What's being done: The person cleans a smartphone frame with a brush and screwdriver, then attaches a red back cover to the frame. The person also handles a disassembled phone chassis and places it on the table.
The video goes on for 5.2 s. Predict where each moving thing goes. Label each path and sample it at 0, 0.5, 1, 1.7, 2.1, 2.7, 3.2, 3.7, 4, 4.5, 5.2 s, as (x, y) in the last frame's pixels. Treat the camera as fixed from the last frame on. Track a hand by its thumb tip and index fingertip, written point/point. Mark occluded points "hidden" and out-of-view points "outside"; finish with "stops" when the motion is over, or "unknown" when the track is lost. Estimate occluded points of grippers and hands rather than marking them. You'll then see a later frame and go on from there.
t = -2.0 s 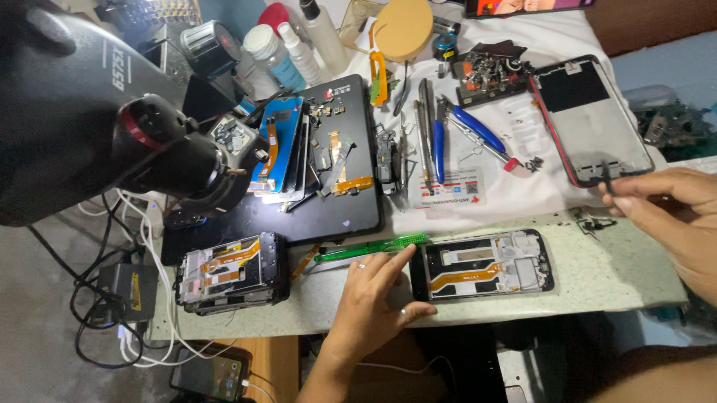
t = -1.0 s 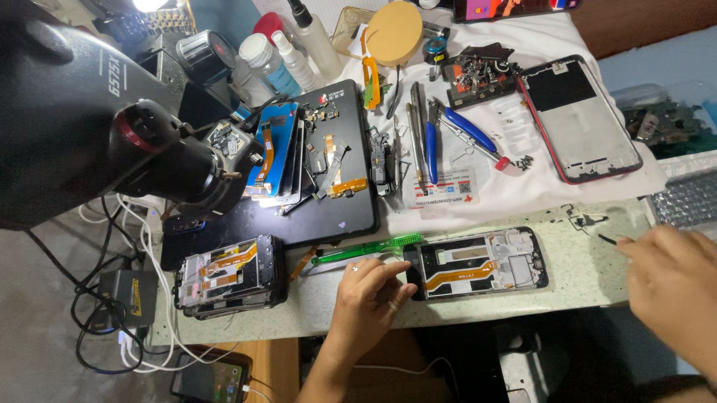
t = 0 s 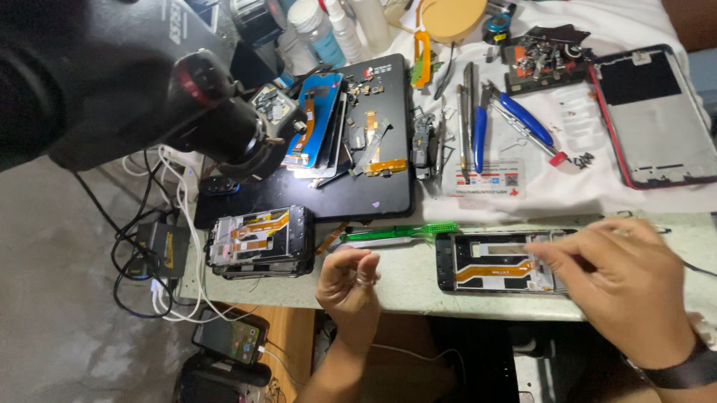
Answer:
red-capped precision screwdriver: (528, 137) (528, 137) (528, 137) (528, 137) (528, 137) (560, 156) (564, 155) (475, 191) (472, 198) (405, 172) (423, 247)
black phone chassis with orange flex cable: (510, 262) (510, 262) (510, 262) (510, 262) (510, 262) (510, 262) (510, 262) (510, 262) (510, 262) (510, 262) (522, 280)
left hand: (378, 253)/(368, 251) (377, 248)/(371, 248) (367, 244)/(357, 242) (366, 246)/(362, 242) (371, 229)/(367, 227) (542, 168)/(553, 151) (552, 155)/(557, 143) (457, 179)/(444, 168) (472, 209)/(445, 176) (392, 176)/(356, 145) (422, 254)/(398, 253)
right hand: (547, 249)/(560, 247) (581, 213)/(592, 226) (509, 250)/(519, 239) (500, 281)/(494, 235) (605, 187)/(623, 200) (594, 185)/(585, 162) (590, 173)/(599, 155) (516, 229)/(521, 207) (508, 234)/(515, 227) (511, 249)/(528, 243) (491, 321)/(482, 270)

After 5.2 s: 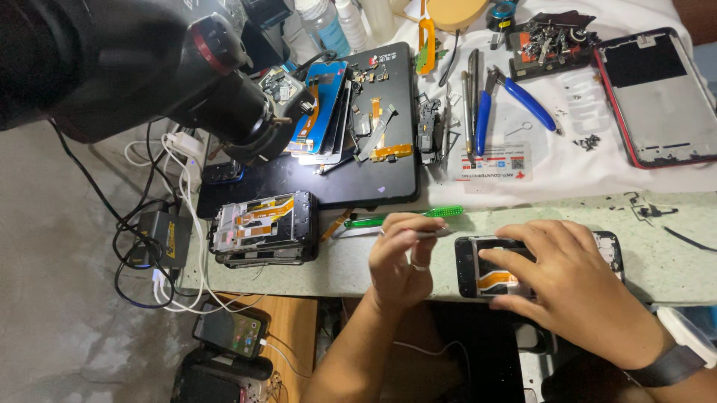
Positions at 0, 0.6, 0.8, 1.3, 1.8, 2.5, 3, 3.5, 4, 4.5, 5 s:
red-capped precision screwdriver: (429, 233) (448, 233) (449, 233) (451, 228) (490, 226) (478, 221) (493, 227) (488, 222) (482, 218) (473, 220) (460, 215)
black phone chassis with orange flex cable: (527, 265) (526, 266) (527, 266) (528, 268) (536, 274) (546, 270) (546, 271) (546, 271) (546, 270) (547, 269) (540, 264)
left hand: (431, 235)/(409, 231) (454, 235)/(444, 226) (455, 234)/(445, 225) (464, 231)/(449, 216) (478, 239)/(490, 217) (481, 217)/(468, 198) (484, 234)/(490, 217) (477, 229)/(476, 211) (481, 230)/(477, 210) (475, 229)/(460, 201) (470, 222)/(457, 202)
right hand: (499, 303)/(490, 252) (497, 305)/(486, 253) (497, 305)/(485, 252) (497, 305)/(486, 253) (481, 255)/(489, 236) (476, 246)/(478, 238) (482, 249)/(480, 237) (476, 248)/(480, 239) (478, 248)/(480, 235) (484, 245)/(481, 232) (492, 248)/(482, 231)

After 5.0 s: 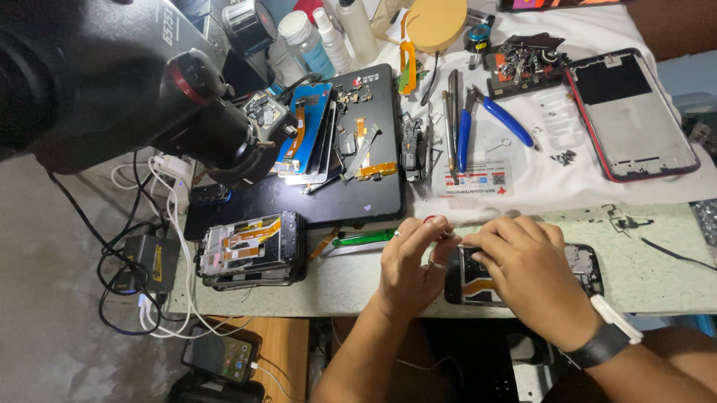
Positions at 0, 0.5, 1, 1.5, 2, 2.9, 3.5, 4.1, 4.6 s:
red-capped precision screwdriver: (441, 229) (453, 232) (447, 232) (439, 231) (446, 233) (444, 232) (431, 229) (430, 247) (441, 249)
left hand: (453, 235)/(438, 217) (460, 242)/(448, 219) (458, 237)/(445, 213) (451, 238)/(426, 215) (458, 239)/(441, 213) (458, 238)/(441, 211) (437, 234)/(416, 212) (440, 249)/(420, 241) (446, 251)/(441, 244)
right hand: (477, 260)/(467, 243) (489, 253)/(480, 237) (471, 258)/(465, 241) (469, 257)/(465, 241) (468, 251)/(469, 241) (538, 165)/(534, 172) (481, 296)/(475, 232) (483, 305)/(476, 237) (482, 310)/(476, 238)

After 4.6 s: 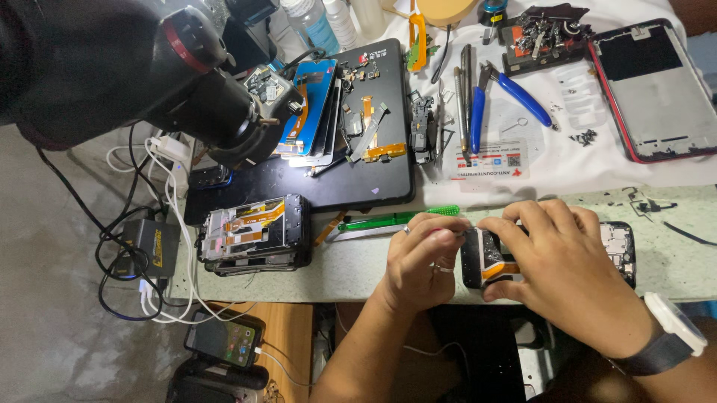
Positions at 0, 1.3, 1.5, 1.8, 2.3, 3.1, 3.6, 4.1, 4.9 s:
red-capped precision screwdriver: (451, 235) (422, 239) (425, 242) (430, 243) (419, 237) (422, 234) (445, 237) (470, 236) (492, 232)
left hand: (456, 238)/(452, 230) (444, 236)/(401, 236) (448, 240)/(404, 238) (457, 245)/(409, 242) (444, 240)/(400, 234) (443, 234)/(406, 226) (464, 239)/(437, 224) (479, 242)/(469, 221) (485, 240)/(486, 217)
right hand: (491, 298)/(486, 224) (487, 298)/(484, 225) (487, 300)/(484, 226) (486, 299)/(484, 224) (488, 298)/(483, 225) (481, 289)/(481, 214) (477, 285)/(477, 212) (476, 285)/(476, 213) (485, 249)/(486, 234)

